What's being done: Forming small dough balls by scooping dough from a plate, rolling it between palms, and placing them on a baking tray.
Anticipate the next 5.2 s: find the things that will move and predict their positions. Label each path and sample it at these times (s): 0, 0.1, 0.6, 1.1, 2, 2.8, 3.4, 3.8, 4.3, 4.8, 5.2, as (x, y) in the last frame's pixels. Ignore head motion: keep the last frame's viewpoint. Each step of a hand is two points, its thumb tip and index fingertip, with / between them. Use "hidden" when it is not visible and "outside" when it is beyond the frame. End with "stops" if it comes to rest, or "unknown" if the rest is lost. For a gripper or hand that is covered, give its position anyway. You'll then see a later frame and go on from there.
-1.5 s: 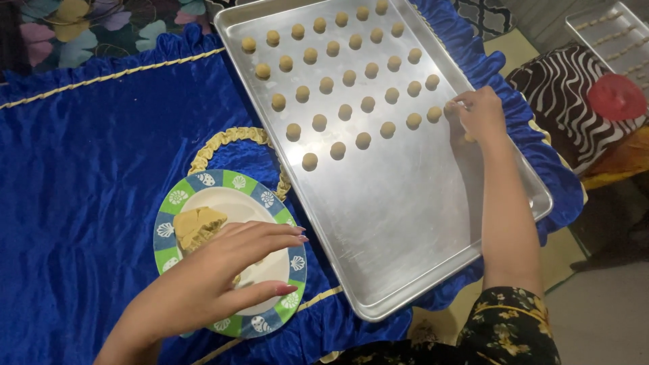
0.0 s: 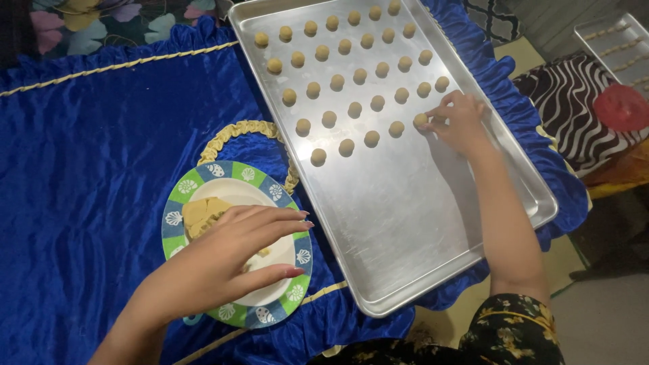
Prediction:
turquoise measuring spoon: (193, 318) (193, 318) (193, 318) (193, 318) (193, 318) (193, 318) (193, 318) (193, 318) (204, 291) (215, 266) (222, 255)
small dough ball: (476, 139) (476, 139) (476, 139) (476, 139) (476, 139) (476, 139) (476, 139) (472, 139) (473, 138) (452, 159) (411, 201)
left hand: (297, 275)/(311, 231) (297, 274)/(311, 231) (297, 277)/(310, 231) (296, 279)/(311, 234) (294, 277)/(307, 237) (294, 275)/(307, 236) (294, 278)/(306, 237) (293, 280)/(307, 237) (294, 293)/(308, 248) (230, 270)/(229, 255) (224, 262)/(202, 260)
right hand: (426, 122)/(426, 119) (426, 122)/(424, 119) (413, 129)/(410, 115) (400, 134)/(400, 124) (358, 159)/(357, 132) (468, 107)/(450, 92) (477, 107)/(465, 99) (466, 133)/(481, 131) (469, 131)/(486, 130) (464, 99)/(469, 86) (289, 192)/(271, 176)

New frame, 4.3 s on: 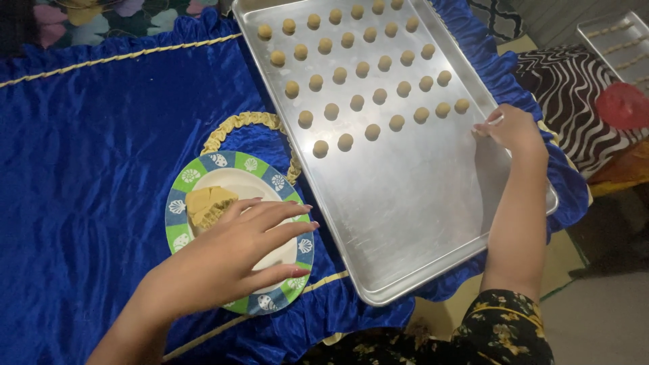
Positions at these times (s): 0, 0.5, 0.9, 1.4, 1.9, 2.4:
turquoise measuring spoon: (210, 278) (220, 254) (226, 246) (228, 252) (169, 233) (155, 230)
large lump of yellow dough: (209, 206) (209, 206) (209, 206) (202, 206) (198, 228) (209, 202)
small dough ball: (479, 131) (460, 149) (423, 184) stops
left hand: (303, 278)/(317, 234) (240, 254)/(239, 240) (231, 251)/(210, 249) (228, 252)/(216, 255) (158, 225)/(174, 222) (147, 225)/(165, 230)
right hand: (474, 125)/(491, 124) (470, 92)/(475, 79) (296, 181)/(279, 165) (243, 199)/(196, 189) (216, 222)/(200, 220) (242, 193)/(212, 186)

